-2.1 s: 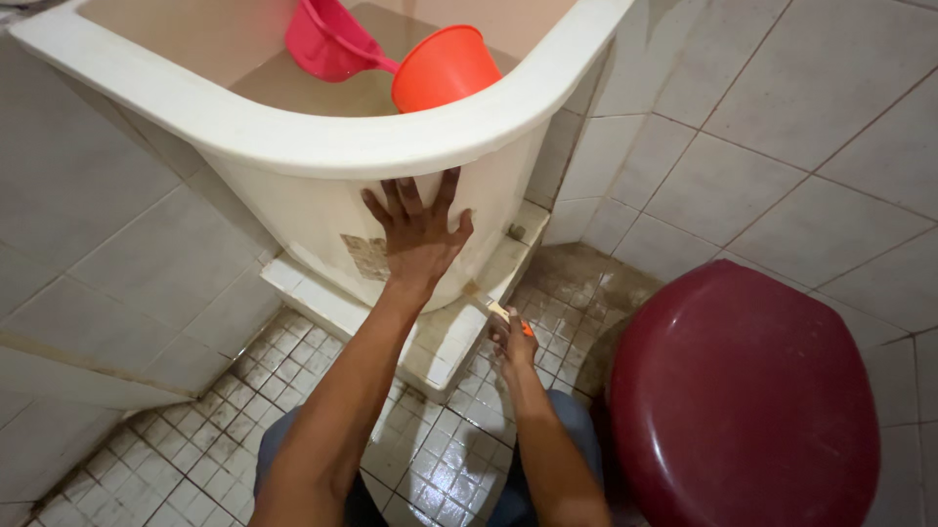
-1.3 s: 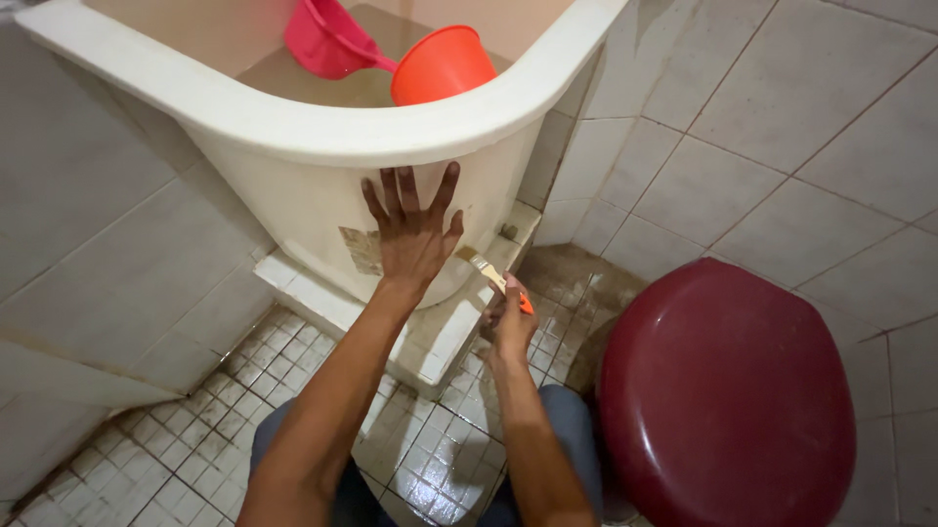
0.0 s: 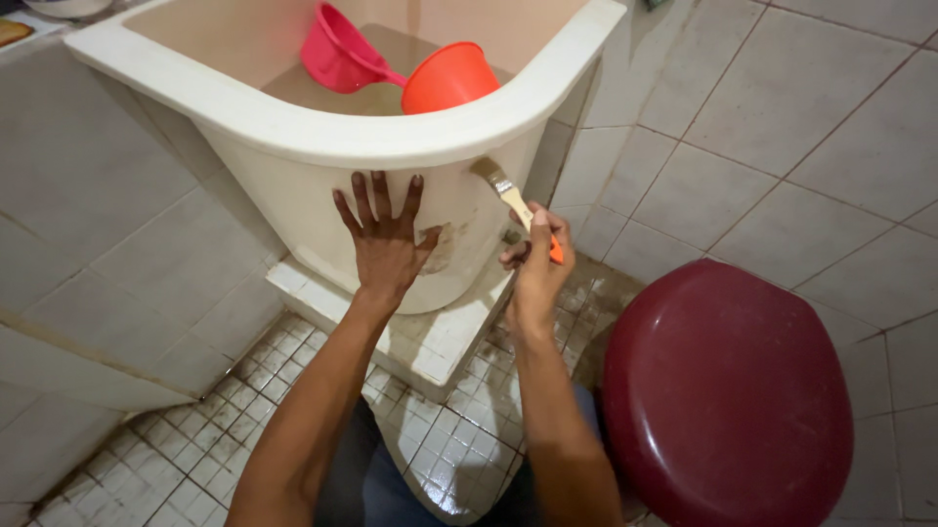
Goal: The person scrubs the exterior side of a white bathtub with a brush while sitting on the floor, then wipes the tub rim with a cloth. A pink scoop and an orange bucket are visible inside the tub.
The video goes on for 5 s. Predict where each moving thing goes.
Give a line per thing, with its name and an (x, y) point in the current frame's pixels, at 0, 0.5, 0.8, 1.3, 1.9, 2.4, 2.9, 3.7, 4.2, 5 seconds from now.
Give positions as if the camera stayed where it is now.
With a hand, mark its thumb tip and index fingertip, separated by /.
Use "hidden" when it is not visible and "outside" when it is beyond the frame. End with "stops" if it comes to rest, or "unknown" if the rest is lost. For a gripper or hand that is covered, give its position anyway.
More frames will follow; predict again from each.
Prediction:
paintbrush with orange-tipped wooden handle: (517, 205) (538, 187) (514, 213) (502, 257) (489, 285) (482, 310) (483, 327) (472, 300) (476, 276) (486, 216)
right hand: (542, 216)/(528, 206) (566, 199)/(550, 187) (538, 229)/(526, 219) (522, 269)/(513, 260) (509, 298)/(500, 291) (496, 319)/(491, 314) (493, 328)/(492, 326) (487, 309)/(479, 305) (494, 289)/(487, 281) (508, 234)/(497, 220)

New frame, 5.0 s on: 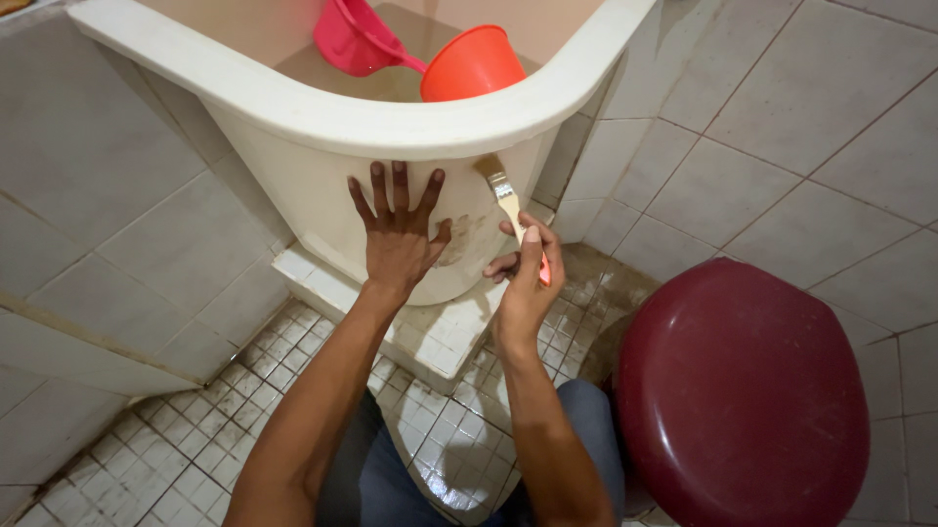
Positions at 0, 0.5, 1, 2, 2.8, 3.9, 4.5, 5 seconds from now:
paintbrush with orange-tipped wooden handle: (511, 212) (513, 207) (516, 204) (500, 237) (485, 292) (474, 325) (465, 318) (465, 293)
right hand: (535, 232)/(523, 216) (535, 232)/(523, 214) (537, 233)/(525, 213) (520, 259)/(510, 242) (497, 307)/(494, 294) (484, 332)/(481, 327) (476, 326)/(472, 319) (478, 309)/(474, 295)

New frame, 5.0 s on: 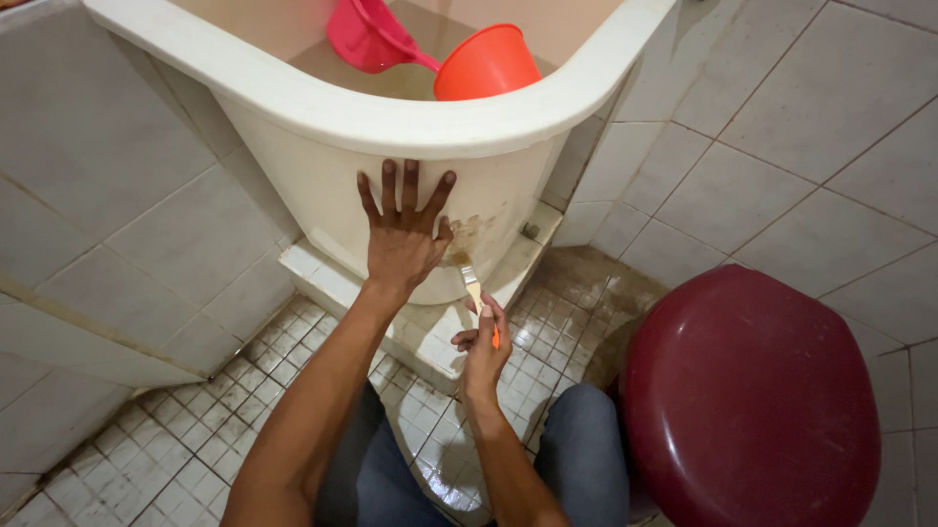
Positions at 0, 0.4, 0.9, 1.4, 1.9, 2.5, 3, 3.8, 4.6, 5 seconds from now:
paintbrush with orange-tipped wooden handle: (475, 293) (485, 270) (493, 235) (499, 210) (501, 220) (485, 239) (480, 255) (471, 287) (454, 321) (452, 332)
left hand: (443, 219)/(451, 173) (443, 218)/(444, 170) (444, 220)/(446, 170) (445, 218)/(447, 170) (445, 217)/(447, 170) (444, 218)/(446, 171) (443, 219)/(444, 170) (440, 218)/(442, 173) (438, 222)/(442, 176) (430, 258)/(413, 211)
right hand: (488, 309)/(484, 295) (499, 289)/(488, 277) (511, 260)/(496, 254) (516, 248)/(502, 233) (517, 261)/(502, 251) (495, 267)/(485, 262) (489, 280)/(479, 277) (481, 306)/(469, 302) (465, 332)/(458, 331) (463, 337)/(455, 334)

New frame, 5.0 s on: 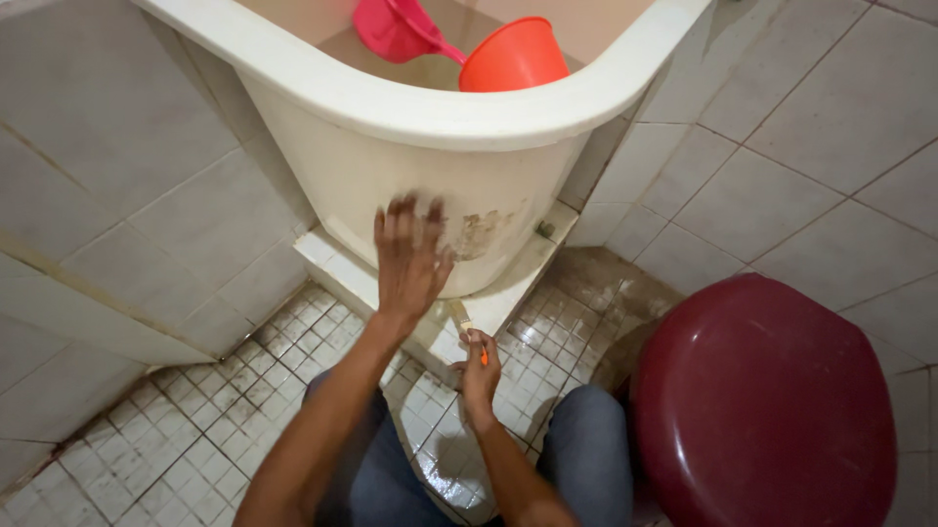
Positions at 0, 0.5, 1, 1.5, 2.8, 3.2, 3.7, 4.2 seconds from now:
paintbrush with orange-tipped wooden handle: (466, 326) (457, 325) (438, 321) (443, 300) (454, 212) (448, 219) (444, 265) (431, 257)
left hand: (450, 251)/(436, 203) (453, 324)/(462, 335) (441, 316)/(449, 325) (441, 297)/(453, 308) (453, 218)/(471, 229) (447, 229)/(460, 237) (444, 269)/(457, 276) (433, 264)/(443, 270)
right hand: (477, 332)/(469, 328) (462, 344)/(463, 334) (493, 276)/(511, 239) (475, 335)/(484, 304) (477, 343)/(490, 311) stops

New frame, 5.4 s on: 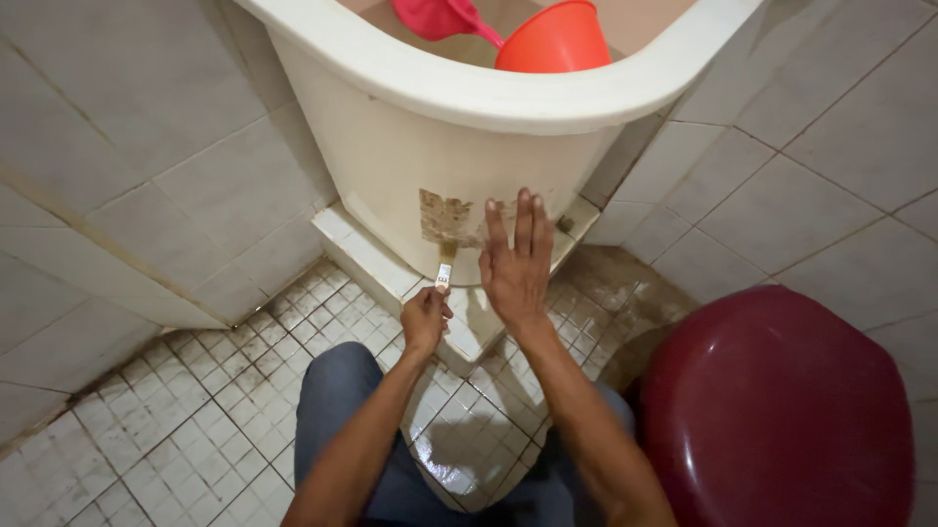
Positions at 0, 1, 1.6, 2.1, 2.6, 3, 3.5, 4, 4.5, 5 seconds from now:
paintbrush with orange-tipped wooden handle: (443, 280) (432, 309) (429, 289) (421, 271) (416, 252) (418, 228) (418, 193) (409, 162) (411, 201) (414, 187)
left hand: (441, 287)/(449, 294) (430, 313)/(433, 320) (426, 295)/(431, 302) (423, 287)/(410, 273) (418, 265)/(406, 247) (418, 244)/(409, 222) (418, 214)/(408, 189) (414, 180)/(401, 151) (411, 222)/(401, 200) (412, 211)/(403, 186)
right hand: (488, 243)/(492, 203) (484, 222)/(491, 167) (485, 224)/(492, 168) (485, 224)/(493, 168) (484, 224)/(493, 167) (483, 225)/(494, 167) stops

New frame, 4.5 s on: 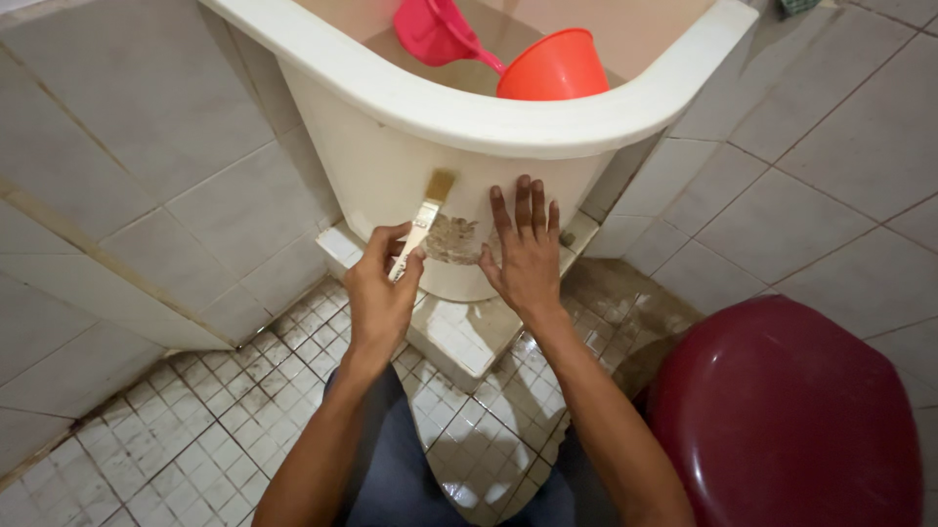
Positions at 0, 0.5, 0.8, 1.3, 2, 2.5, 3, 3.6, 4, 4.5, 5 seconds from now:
paintbrush with orange-tipped wooden handle: (419, 225) (422, 211) (424, 234) (420, 255) (417, 279) (417, 293) (416, 309) (411, 309) (406, 297) (400, 282) (395, 255)
left hand: (419, 246)/(410, 224) (420, 235)/(411, 211) (420, 253)/(413, 232) (416, 277)/(410, 258) (410, 301)/(408, 283) (411, 313)/(409, 297) (410, 323)/(409, 309) (408, 319)/(406, 306) (407, 310)/(401, 295) (401, 296)/(394, 278) (396, 269)/(387, 248)
right hand: (484, 251)/(497, 188) (485, 252)/(499, 190) (480, 244)/(498, 186) (472, 237)/(476, 178) stops

